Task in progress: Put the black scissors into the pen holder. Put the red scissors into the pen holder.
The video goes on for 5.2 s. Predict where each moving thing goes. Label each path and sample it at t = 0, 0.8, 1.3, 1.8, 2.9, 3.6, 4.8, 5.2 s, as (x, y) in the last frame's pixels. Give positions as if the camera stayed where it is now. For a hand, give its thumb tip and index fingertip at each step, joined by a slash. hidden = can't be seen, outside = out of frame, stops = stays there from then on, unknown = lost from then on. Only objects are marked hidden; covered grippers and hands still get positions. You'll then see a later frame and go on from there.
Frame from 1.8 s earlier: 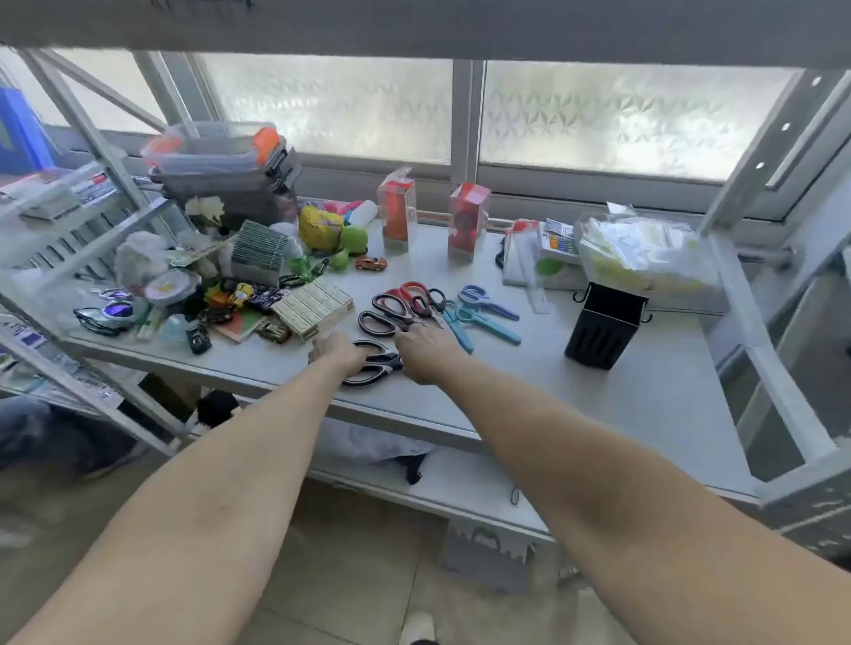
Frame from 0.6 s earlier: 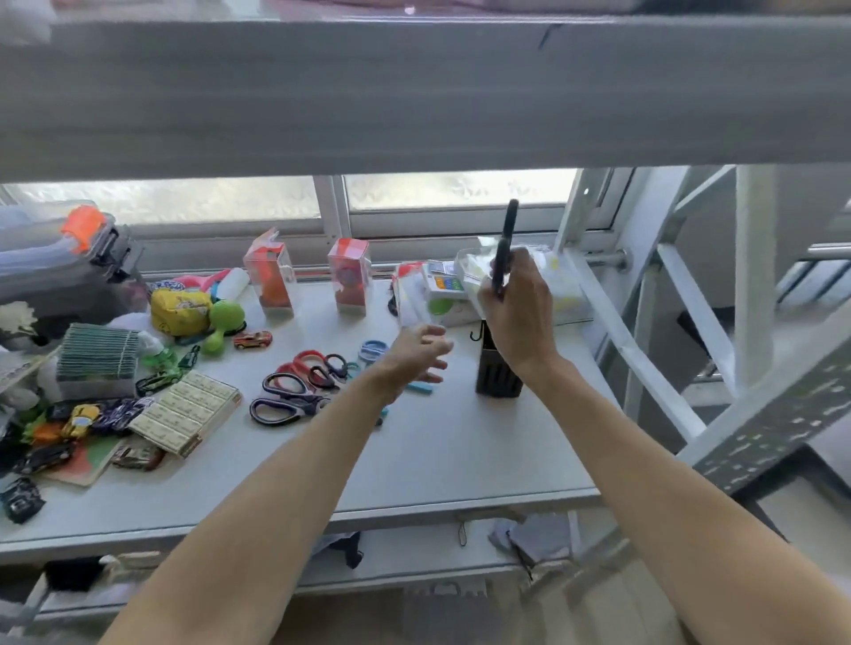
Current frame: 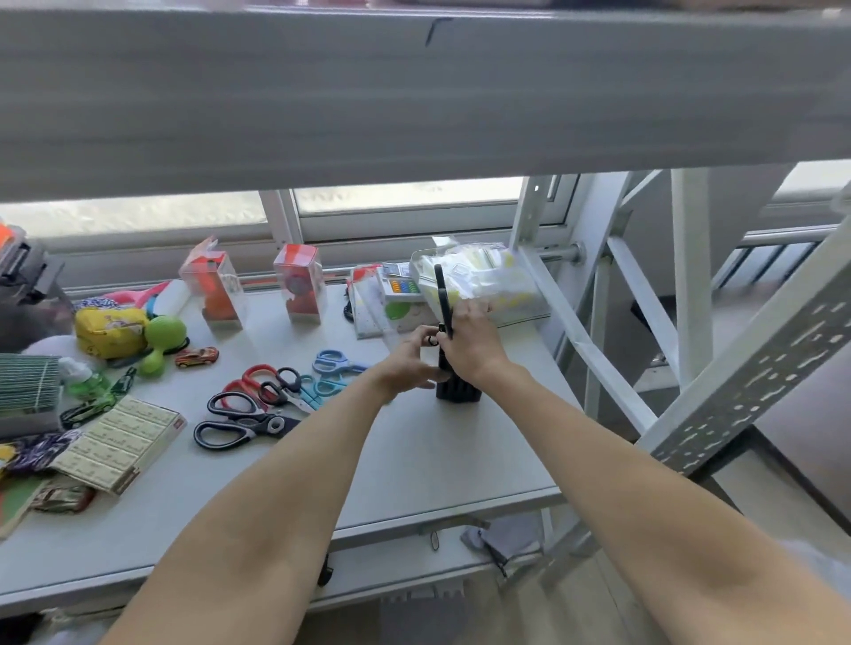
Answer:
large black scissors: (445, 314) (442, 338) stops
large black scissors: (249, 424) (249, 424) (249, 424) (247, 422) (511, 354) (454, 316) (455, 326) (455, 326)
left hand: (447, 376)/(445, 335) (452, 380)/(444, 339) (410, 384)/(411, 360) (198, 433)/(183, 421) (414, 375)/(405, 347) (456, 381)/(446, 348) (222, 397)/(216, 375) (228, 409)/(217, 388)
right hand: (440, 334)/(453, 319) (463, 295)/(449, 316) (401, 278)/(389, 301) (284, 436)/(273, 420) (480, 366)/(474, 359) (460, 345)/(465, 332) (319, 424)/(309, 413) (287, 432)/(281, 420)

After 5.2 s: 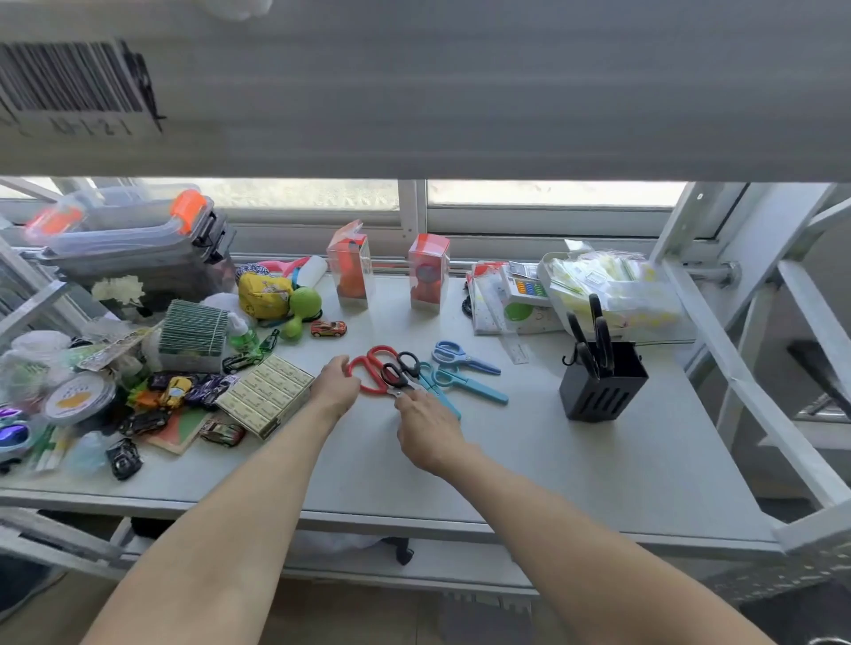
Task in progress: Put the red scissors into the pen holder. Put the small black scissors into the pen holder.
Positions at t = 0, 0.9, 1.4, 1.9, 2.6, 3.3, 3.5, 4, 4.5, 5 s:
red scissors: (378, 374) (414, 379) (662, 401) (627, 334) (619, 343) stops
small black scissors: (404, 374) (404, 374) (404, 374) (404, 374) (404, 374) (406, 387) (407, 395) (465, 388) (745, 375) (641, 343)
left hand: (354, 381)/(345, 360) (421, 335)/(416, 355) (541, 371)/(532, 353) (586, 391)/(579, 362) (579, 394)/(572, 354) (383, 390)/(376, 369) (386, 384)/(390, 388) (438, 339)/(447, 371) (578, 398)/(560, 353) (593, 393)/(584, 365)
right hand: (410, 415)/(403, 402) (420, 404)/(419, 387) (616, 402)/(615, 398) (636, 354)/(631, 353) (659, 368)/(643, 340) (430, 421)/(414, 398) (438, 428)/(426, 406) (473, 405)/(469, 403) (701, 367)/(690, 364) (634, 362)/(630, 353)

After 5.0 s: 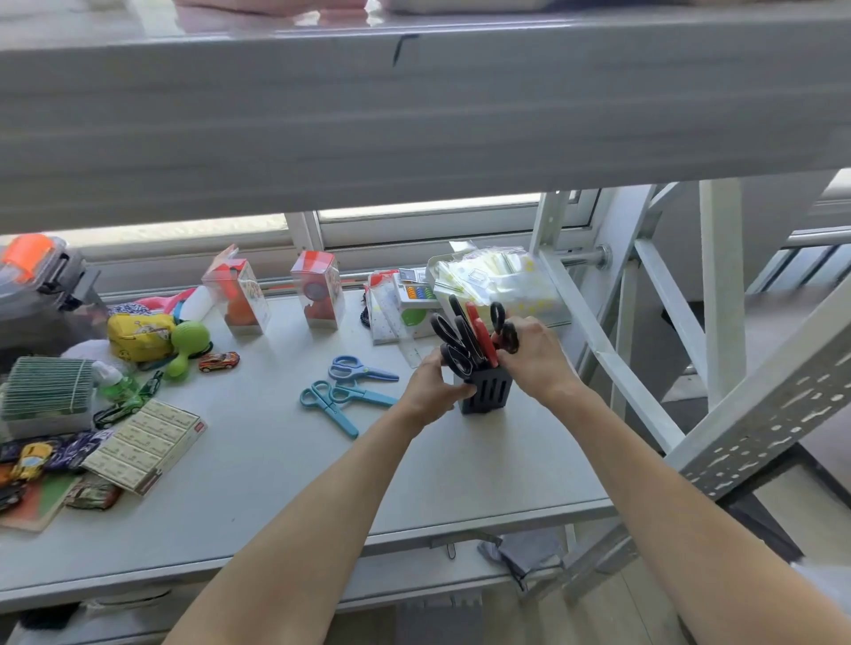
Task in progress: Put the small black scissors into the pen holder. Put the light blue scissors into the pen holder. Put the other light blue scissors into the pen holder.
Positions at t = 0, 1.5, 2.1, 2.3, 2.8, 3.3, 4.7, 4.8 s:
light blue scissors: (327, 406) (323, 419) (413, 429) (504, 399) (528, 323) (502, 342) stops
light blue scissors: (359, 395) (359, 395) (359, 395) (359, 395) (359, 395) (359, 395) (396, 431) (421, 423)
left hand: (473, 387)/(465, 360) (305, 403)/(307, 399) (383, 364)/(389, 375) (443, 382)/(435, 360) (474, 383)/(470, 363) (470, 384)/(464, 358) (395, 409)/(390, 423) (410, 389)/(409, 412)
right hand: (502, 352)/(499, 344) (354, 438)/(341, 437) (415, 443)/(419, 438) (491, 411)/(498, 406) (520, 328)/(523, 333) (523, 338)/(504, 347) (411, 433)/(407, 423) (424, 427)/(425, 420)

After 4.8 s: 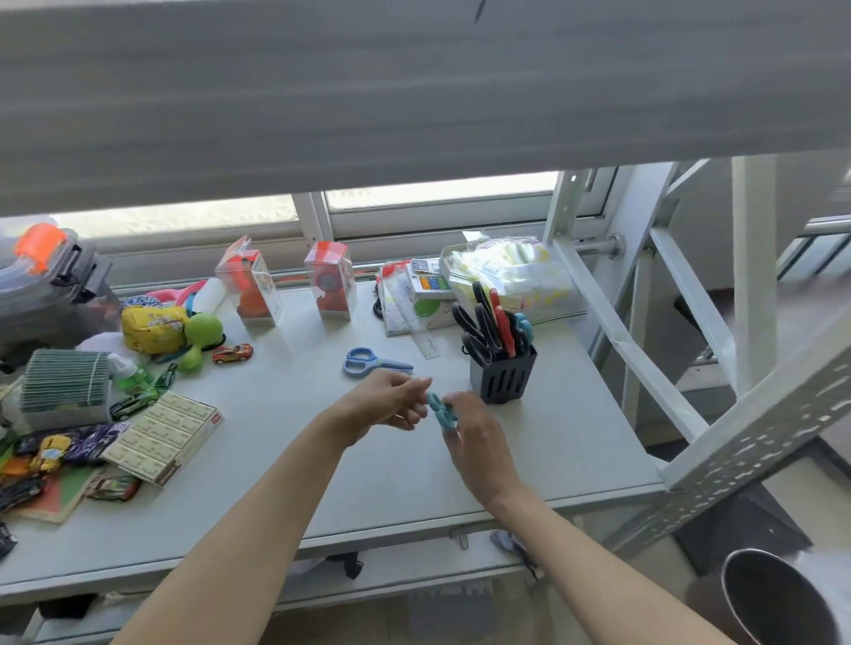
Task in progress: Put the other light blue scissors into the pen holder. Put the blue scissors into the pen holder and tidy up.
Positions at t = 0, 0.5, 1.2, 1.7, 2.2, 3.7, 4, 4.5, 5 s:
light blue scissors: (443, 414) (607, 317) (540, 303) (531, 313) (538, 333) stops
blue scissors: (372, 363) (372, 363) (372, 363) (372, 363) (372, 363) (542, 404) (608, 301) (527, 309) (523, 313)
left hand: (430, 380)/(428, 402) (494, 378)/(485, 349) (493, 372)/(489, 353) (492, 372)/(488, 351) (429, 386)/(421, 347) (424, 365)/(427, 380) (481, 378)/(464, 338) (495, 371)/(495, 352) (488, 381)/(477, 349)
right hand: (444, 418)/(445, 410) (594, 308)/(586, 319) (532, 305)/(536, 308) (522, 313)/(530, 355) (545, 351)/(537, 347) (530, 400)/(533, 415) (589, 303)/(585, 302) (531, 324)/(535, 332) (555, 371)/(548, 333)

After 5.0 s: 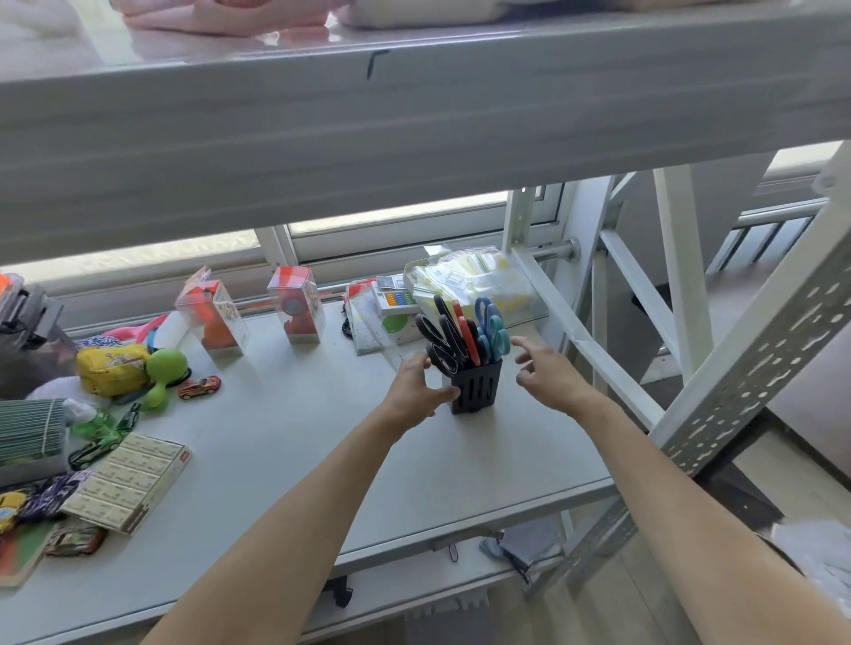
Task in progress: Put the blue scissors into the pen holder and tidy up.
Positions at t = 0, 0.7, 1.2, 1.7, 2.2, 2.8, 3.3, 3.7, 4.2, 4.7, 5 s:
large black scissors: (437, 347) (443, 340) (444, 334) (443, 331) (436, 334) (430, 336) (428, 332) (428, 332) (428, 331) (430, 333) (421, 333)
large black scissors: (449, 334) (448, 334) (452, 331) (450, 328) (443, 330) (438, 332) (436, 328) (437, 328) (437, 327) (438, 328) (429, 329)
red scissors: (467, 336) (463, 337) (464, 335) (464, 332) (455, 334) (450, 336) (448, 332) (448, 331) (447, 330) (450, 330) (441, 330)
light blue scissors: (499, 340) (496, 344) (498, 339) (497, 343) (485, 344) (487, 349) (483, 343) (485, 342) (484, 335) (481, 343) (481, 343)
left hand: (457, 390)/(445, 359) (462, 380)/(452, 332) (466, 373)/(452, 328) (482, 370)/(464, 337) (485, 368)/(449, 324) (471, 377)/(464, 348) (471, 370)/(467, 343) (476, 365)/(470, 338) (476, 363)/(469, 340) (474, 366)/(467, 338) (467, 363)/(462, 339)
right hand: (520, 374)/(511, 338) (490, 379)/(480, 316) (488, 368)/(477, 313) (479, 325)/(474, 308) (478, 316)/(474, 310) (471, 335)/(470, 310) (473, 343)/(469, 310) (466, 349)/(463, 312) (474, 357)/(463, 320) (454, 327)/(472, 326) (461, 350)/(456, 317)

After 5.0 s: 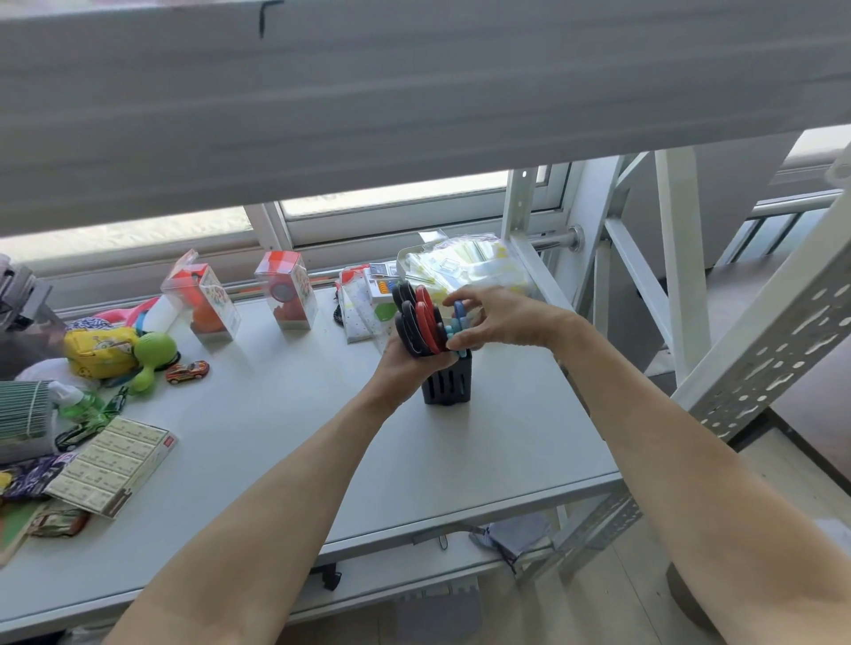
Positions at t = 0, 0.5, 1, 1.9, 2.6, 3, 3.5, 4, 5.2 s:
blue scissors: (461, 317) (473, 317) (470, 306) (470, 322) (472, 345) (469, 344) hidden hidden (466, 341)
left hand: (453, 356)/(450, 331) (461, 359)/(457, 331) (462, 353)/(451, 327) (461, 356)/(453, 329) (456, 364)/(447, 330) (450, 366)/(442, 332) (455, 366)/(443, 328) (454, 367)/(444, 328) (432, 397)/(427, 359)
right hand: (446, 343)/(444, 308) (456, 320)/(458, 302) (451, 299)/(453, 300) (455, 319)/(454, 305) (459, 321)/(456, 315) (458, 314)/(453, 317) (462, 318)/(443, 322) (458, 324)/(448, 312) (456, 399)/(453, 353)

